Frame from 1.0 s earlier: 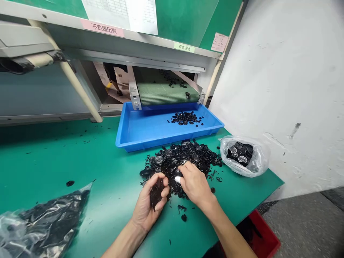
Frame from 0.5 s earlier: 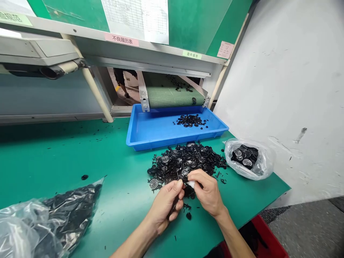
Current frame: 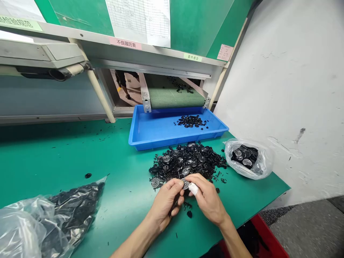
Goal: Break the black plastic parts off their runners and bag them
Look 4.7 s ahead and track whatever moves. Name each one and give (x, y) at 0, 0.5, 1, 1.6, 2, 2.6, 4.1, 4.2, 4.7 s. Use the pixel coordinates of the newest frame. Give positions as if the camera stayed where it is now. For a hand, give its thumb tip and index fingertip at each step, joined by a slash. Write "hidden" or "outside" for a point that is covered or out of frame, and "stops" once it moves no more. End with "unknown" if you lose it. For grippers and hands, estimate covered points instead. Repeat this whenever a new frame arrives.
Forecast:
handful of black plastic discs: (174, 203) (180, 210) (171, 198) (171, 200) (174, 195) (179, 202) (178, 214) (177, 212) (172, 195)
round black plastic part: (185, 185) (184, 193) hidden hidden hidden hidden hidden hidden hidden
round black plastic part: hidden hidden hidden (191, 169) (183, 185) (184, 184) (189, 199) (188, 196) (181, 183)
left hand: (185, 181)/(182, 188) (185, 185)/(184, 196) (176, 180)/(178, 178) (179, 178)/(178, 185) (185, 187)/(185, 192) (186, 186)/(187, 186) (192, 197)/(189, 204) (193, 195)/(188, 202) (184, 180)/(184, 185)
right hand: (192, 187)/(182, 182) (188, 193)/(181, 193) (192, 177)/(182, 172) (195, 170)/(189, 165) (190, 186)/(183, 181) (189, 183)/(184, 186) (195, 199)/(190, 200) (194, 194)/(189, 198) (213, 170)/(205, 163)

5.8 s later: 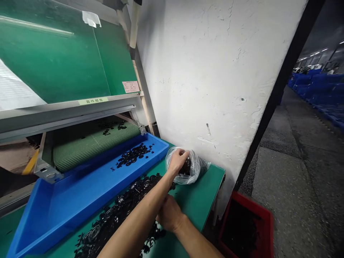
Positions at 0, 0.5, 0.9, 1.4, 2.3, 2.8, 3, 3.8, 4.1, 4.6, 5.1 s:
round black plastic part: hidden hidden (138, 231) outside outside (123, 257) hidden hidden hidden hidden hidden
left hand: (189, 152)/(187, 150) (162, 159)/(164, 156) (136, 225)/(142, 228) outside outside (124, 249)/(130, 251) (133, 238)/(139, 239) (104, 257)/(112, 256) outside/(98, 256) (127, 236)/(136, 232) (131, 247)/outside
right hand: (159, 209)/(148, 206) (160, 199)/(157, 200) (147, 234)/(139, 236) outside outside (165, 184)/(158, 180) (159, 194)/(149, 191) (164, 193)/(153, 192) (164, 195)/(153, 198) (152, 208)/(142, 205) (144, 250)/(126, 253)

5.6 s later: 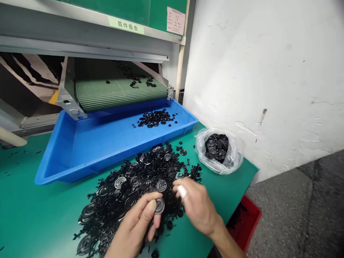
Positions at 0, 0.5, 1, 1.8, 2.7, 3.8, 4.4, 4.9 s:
handful of black plastic discs: hidden (145, 209) (148, 218) (147, 218) hidden (146, 213) (146, 224) hidden
round black plastic part: hidden hidden hidden (184, 155) (154, 206) (155, 202) hidden hidden
round black plastic part: hidden hidden hidden hidden hidden hidden (168, 184) (161, 214)
left hand: (157, 201)/(161, 207) (148, 191)/(149, 211) (156, 201)/(161, 200) (153, 198)/(160, 200) (162, 210)/(162, 222) (155, 203)/(160, 192) (151, 196)/(155, 207) (156, 212)/(152, 229)
right hand: (184, 192)/(172, 191) (186, 152)/(182, 150) (185, 155)/(178, 149) (188, 157)/(181, 152) (160, 200)/(155, 205) (175, 156)/(169, 155) (168, 182)/(166, 176) (178, 219)/(159, 217)

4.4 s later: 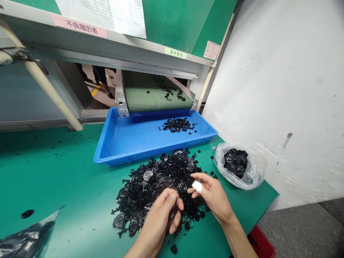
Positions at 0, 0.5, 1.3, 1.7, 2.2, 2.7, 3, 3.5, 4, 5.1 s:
handful of black plastic discs: (173, 214) hidden hidden (165, 197) hidden hidden hidden hidden hidden hidden
round black plastic part: (191, 183) (186, 208) (182, 202) (169, 190) hidden hidden hidden hidden hidden hidden
round black plastic part: hidden hidden hidden hidden (181, 191) (180, 191) (180, 192) (184, 208) (185, 211) hidden
left hand: (178, 191)/(180, 201) (183, 205)/(178, 219) (181, 193)/(179, 213) (170, 182)/(174, 184) (182, 195)/(183, 207) (174, 197)/(172, 209) (175, 200)/(173, 210) (180, 201)/(174, 218) (186, 203)/(182, 223) (192, 210)/(193, 214)
right hand: (193, 182)/(189, 177) (200, 218)/(185, 211) (192, 199)/(182, 194) (189, 188)/(184, 188) (191, 193)/(181, 190) (198, 192)/(187, 181) (187, 195)/(178, 191) (188, 213)/(180, 199) (193, 211)/(180, 209) (197, 207)/(194, 199)

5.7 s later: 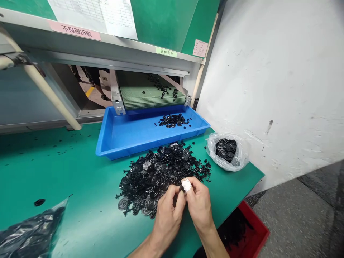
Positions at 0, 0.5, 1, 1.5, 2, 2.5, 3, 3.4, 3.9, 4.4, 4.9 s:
handful of black plastic discs: hidden (171, 191) (170, 195) (170, 190) (177, 191) (178, 192) (178, 193) (182, 198) (175, 199) (173, 191) hidden
round black plastic part: (182, 188) (173, 176) hidden hidden hidden hidden hidden hidden hidden hidden hidden
round black plastic part: hidden hidden hidden (189, 165) (190, 167) (191, 166) (194, 168) (194, 168) (192, 167) (188, 173) (185, 183)
left hand: (183, 193)/(183, 201) (175, 177)/(173, 181) (173, 177)/(173, 186) (171, 174)/(176, 180) (183, 186)/(185, 182) (187, 190)/(186, 184) (188, 189)/(188, 186) (191, 198)/(195, 191) (182, 186)/(185, 186) (185, 184)/(183, 186) (184, 187)/(183, 194)
right hand: (186, 183)/(181, 187) (193, 163)/(184, 155) (194, 158)/(187, 155) (188, 168)/(187, 160) (192, 168)/(189, 163) (191, 170)/(189, 161) (192, 170)/(192, 166) (192, 169)/(191, 164) (195, 169)/(192, 164) (195, 174)/(186, 170) (188, 185)/(186, 183)

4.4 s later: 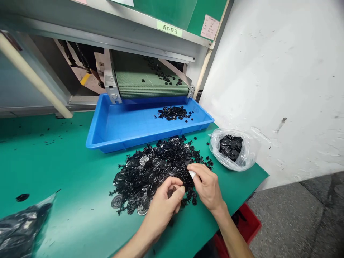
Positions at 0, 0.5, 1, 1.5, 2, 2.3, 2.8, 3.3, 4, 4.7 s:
handful of black plastic discs: (172, 192) hidden hidden hidden hidden (166, 189) (166, 194) (171, 201) hidden hidden
round black plastic part: (189, 173) (185, 184) (184, 188) (186, 188) (180, 187) hidden hidden hidden hidden hidden
round black plastic part: hidden hidden hidden hidden hidden hidden hidden (182, 185) (187, 195) (180, 190)
left hand: (186, 186)/(183, 187) (184, 188)/(183, 196) (185, 191)/(185, 200) (186, 189)/(183, 201) (179, 181)/(181, 193) (170, 175)/(175, 174) (174, 176)/(175, 175) (181, 181)/(182, 187) (187, 191)/(185, 207) (179, 181)/(182, 192)
right hand: (197, 174)/(186, 169) (189, 186)/(186, 183) (188, 182)/(180, 186) (191, 187)/(185, 184) (187, 187)/(177, 188) (200, 158)/(189, 153) (194, 150)/(188, 151) (195, 183)/(183, 177) (191, 200)/(188, 198) (199, 173)/(189, 171)

